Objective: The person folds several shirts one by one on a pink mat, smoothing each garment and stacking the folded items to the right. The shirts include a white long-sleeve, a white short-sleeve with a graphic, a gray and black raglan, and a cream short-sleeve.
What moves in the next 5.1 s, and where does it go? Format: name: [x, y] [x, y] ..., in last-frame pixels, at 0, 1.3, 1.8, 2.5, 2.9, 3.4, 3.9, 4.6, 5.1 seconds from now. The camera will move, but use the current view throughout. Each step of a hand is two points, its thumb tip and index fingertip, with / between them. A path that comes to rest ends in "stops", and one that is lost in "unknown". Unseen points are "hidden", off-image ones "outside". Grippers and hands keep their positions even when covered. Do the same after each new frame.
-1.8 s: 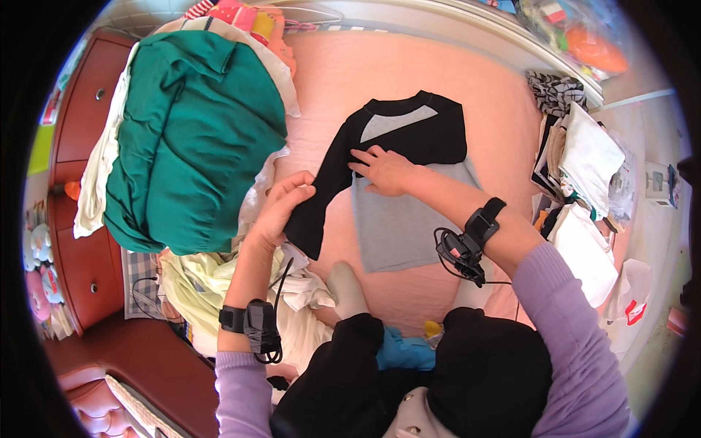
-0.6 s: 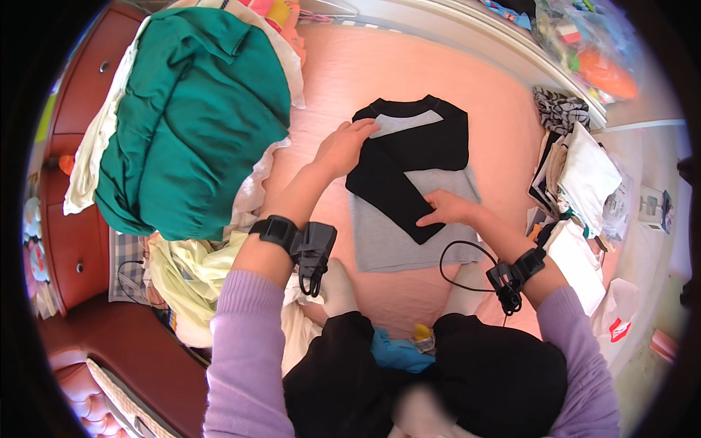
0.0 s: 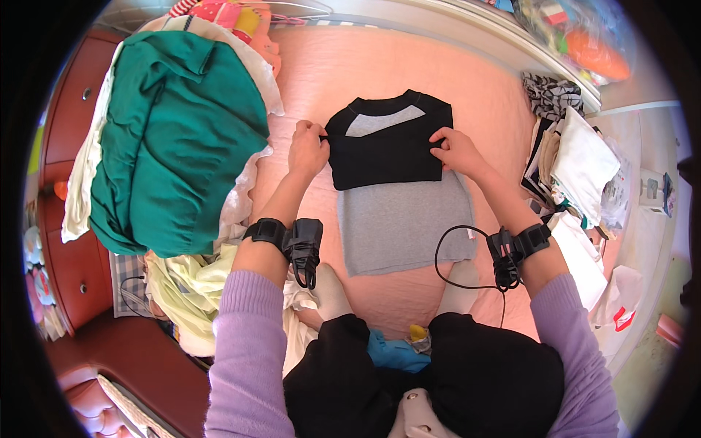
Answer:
gray and black raglan shirt: [396, 183] [397, 179] [395, 183] [397, 182] [393, 144] [391, 141] [391, 140] [583, 257] [565, 268]
left hand: [322, 141]/[323, 135] [344, 189]/[364, 161] [340, 226]/[367, 209] [343, 242]/[368, 226] [328, 147]/[333, 151] [327, 145]/[318, 135] [343, 155]/[334, 158] [540, 213]/[534, 164] [525, 254]/[538, 224]
right hand: [433, 152]/[434, 146] [431, 152]/[427, 139] [455, 198]/[440, 190] [463, 213]/[454, 206] [455, 133]/[453, 141] [453, 131]/[456, 130] [437, 142]/[446, 132] [599, 274]/[597, 241] [577, 290]/[579, 286]

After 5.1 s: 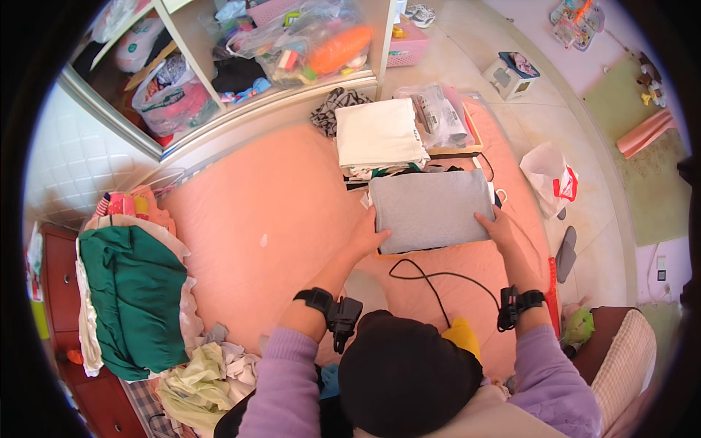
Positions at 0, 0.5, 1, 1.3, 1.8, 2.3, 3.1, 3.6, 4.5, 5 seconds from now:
gray and black raglan shirt: [430, 210] [432, 206] [431, 207] [428, 208] [432, 207] [446, 194] [420, 213] [366, 238] stops
left hand: [387, 231]/[382, 203] [387, 213]/[368, 178] [406, 253]/[420, 211] [405, 251]/[423, 210] [358, 240]/[379, 219] [209, 268]/[214, 253] [220, 308]/[219, 295] [121, 336]/[100, 345] [137, 314]/[129, 320] [117, 336]/[105, 334]
right hand: [476, 213]/[480, 209] [473, 208]/[488, 186] [440, 214]/[439, 190] [467, 199]/[472, 181] [418, 247]/[412, 214] [438, 211]/[428, 189] [412, 231]/[400, 189] [241, 209]/[211, 195] [240, 258]/[226, 250] [254, 258]/[240, 253]

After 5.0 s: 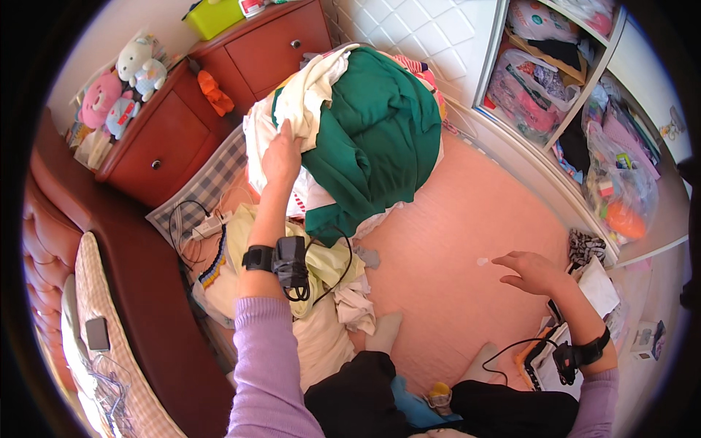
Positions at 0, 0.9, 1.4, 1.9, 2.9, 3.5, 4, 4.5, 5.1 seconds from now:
cream short-sleeve shirt with lace sleeves: [307, 96] [501, 262] [472, 241] [504, 260] [491, 228] [509, 219] [519, 236] [515, 290] [469, 259]
left hand: [299, 140]/[288, 121] [468, 269]/[489, 245] [466, 235]/[470, 222] [484, 236]/[482, 219] [447, 145]/[448, 141] [436, 160]/[429, 158] [440, 201]/[436, 193] [407, 264]/[406, 246] [425, 249]/[432, 240]
right hand: [504, 281]/[496, 263] [500, 236]/[487, 228] [507, 246]/[498, 232] [533, 233]/[527, 233] [535, 258]/[536, 250] [569, 234]/[577, 220] [592, 235]/[593, 231] [584, 315]/[585, 306] [512, 281]/[509, 269]

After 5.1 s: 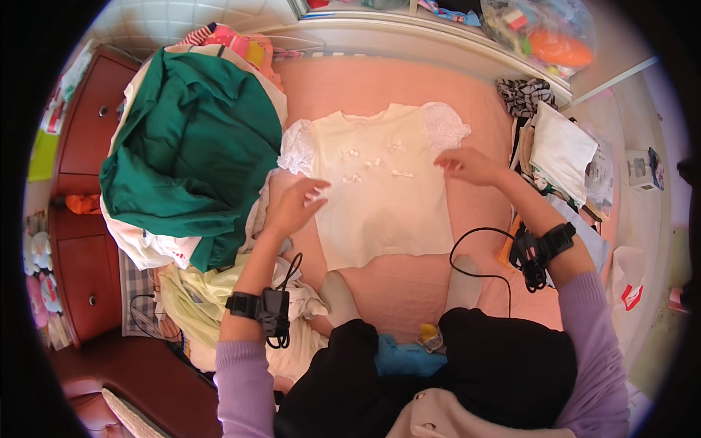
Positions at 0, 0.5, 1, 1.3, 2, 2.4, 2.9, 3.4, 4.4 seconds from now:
cream short-sleeve shirt with lace sleeves: [380, 181] [380, 183] [380, 190] stops
left hand: [323, 201]/[325, 186] [331, 262]/[327, 256] [329, 267]/[330, 260] [327, 266]/[328, 266] [310, 202]/[309, 199] [313, 186]/[312, 168] [327, 153]/[320, 131] [298, 174]/[285, 163] [306, 192]/[310, 180]
right hand: [447, 177]/[437, 163] [452, 230]/[456, 232] [456, 241]/[458, 240] [454, 244]/[465, 246] [448, 164]/[446, 156] [433, 153]/[425, 131] [412, 139]/[397, 121] [442, 135]/[446, 121] [417, 126]/[415, 114]

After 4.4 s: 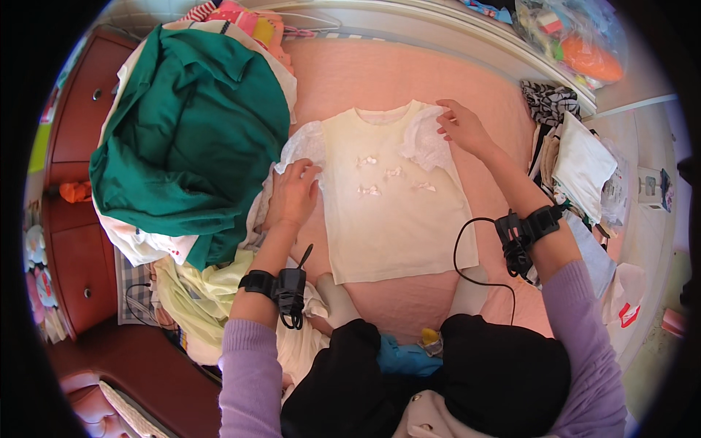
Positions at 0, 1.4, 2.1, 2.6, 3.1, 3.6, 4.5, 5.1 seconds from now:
left hand: [312, 185]/[318, 171] [383, 151]/[387, 138] [413, 129]/[422, 111] [370, 138]/[378, 121] [406, 233]/[420, 231] [401, 265]/[419, 257] [353, 164]/[344, 153] [353, 260]/[341, 227]
right hand: [437, 122]/[435, 108] [450, 191]/[461, 177] [458, 254]/[450, 207] [440, 249]/[422, 232] [442, 215]/[432, 210] [422, 150]/[404, 122] [351, 149]/[360, 142] [371, 124]/[364, 123]

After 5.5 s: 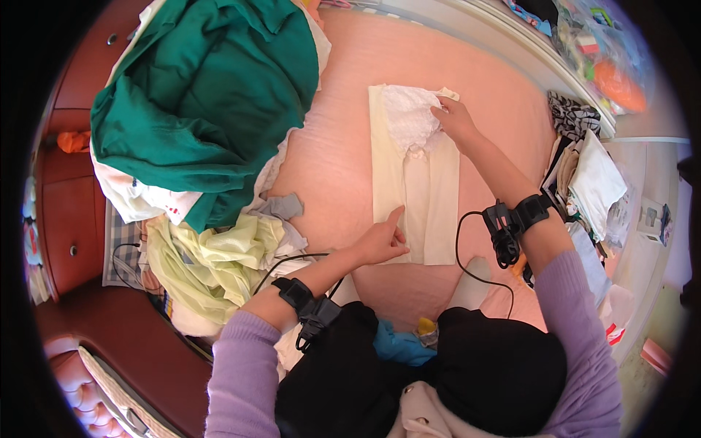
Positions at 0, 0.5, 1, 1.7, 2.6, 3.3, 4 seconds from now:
cream short-sleeve shirt with lace sleeves: [415, 177] [414, 177] [414, 178] [415, 176] [414, 177] [413, 176] [414, 135]
left hand: [403, 248]/[402, 209] [384, 143]/[397, 127] [388, 147]/[405, 120] [372, 234]/[404, 213] [370, 229]/[394, 214] [375, 225]/[399, 211] [387, 135]/[390, 141]
right hand: [429, 106]/[426, 101] [436, 111]/[440, 97] [435, 140]/[427, 113] [457, 213]/[439, 206] [457, 226]/[440, 217] [447, 222]/[429, 207] [444, 136]/[434, 145]

